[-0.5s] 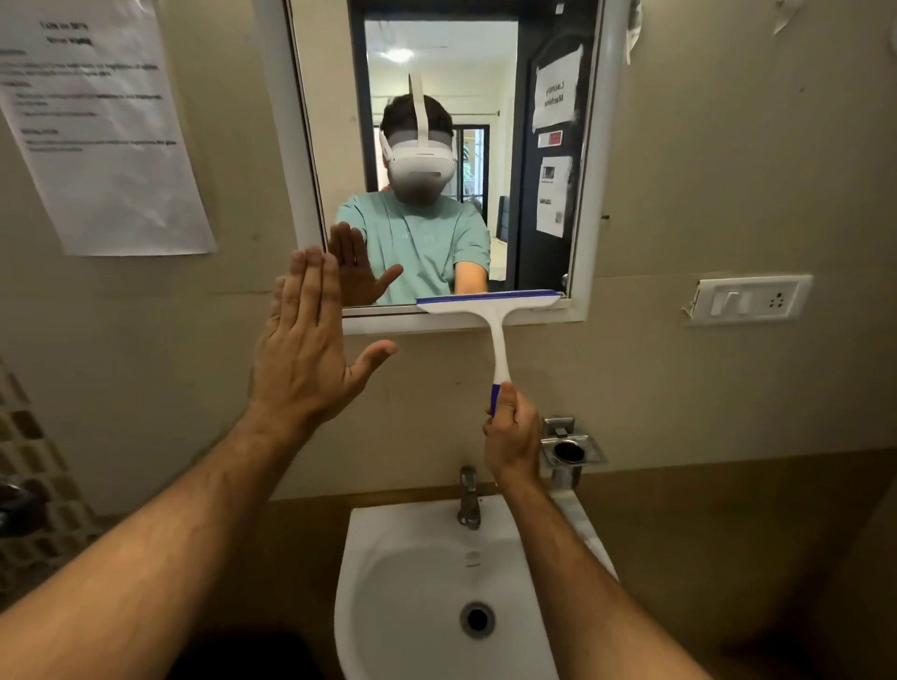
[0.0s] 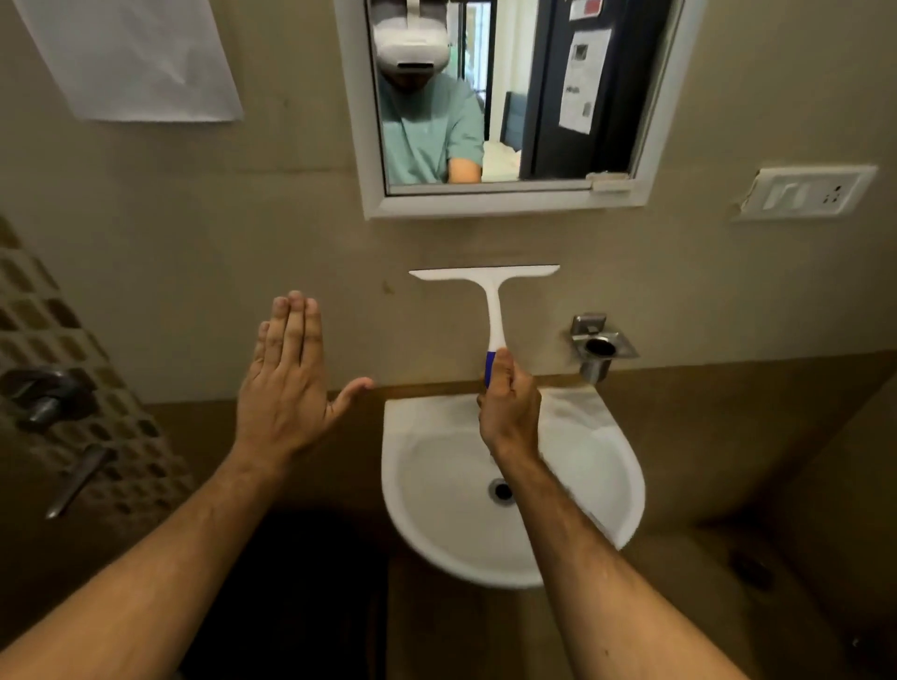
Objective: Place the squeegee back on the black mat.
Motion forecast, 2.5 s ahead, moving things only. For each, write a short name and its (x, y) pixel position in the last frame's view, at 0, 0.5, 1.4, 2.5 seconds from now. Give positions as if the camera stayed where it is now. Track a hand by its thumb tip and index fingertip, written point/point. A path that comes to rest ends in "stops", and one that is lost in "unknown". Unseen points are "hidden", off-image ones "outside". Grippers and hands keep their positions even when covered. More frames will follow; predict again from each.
white squeegee with blue handle: (495, 320) (389, 468) (263, 554) (280, 562)
left hand: (368, 374)/(307, 305) (257, 549)/(207, 489) (206, 579)/(192, 549) (215, 594)/(204, 565)
right hand: (503, 349)/(483, 380) (386, 489)/(391, 496) (247, 580)/(270, 566) (264, 584)/(288, 575)

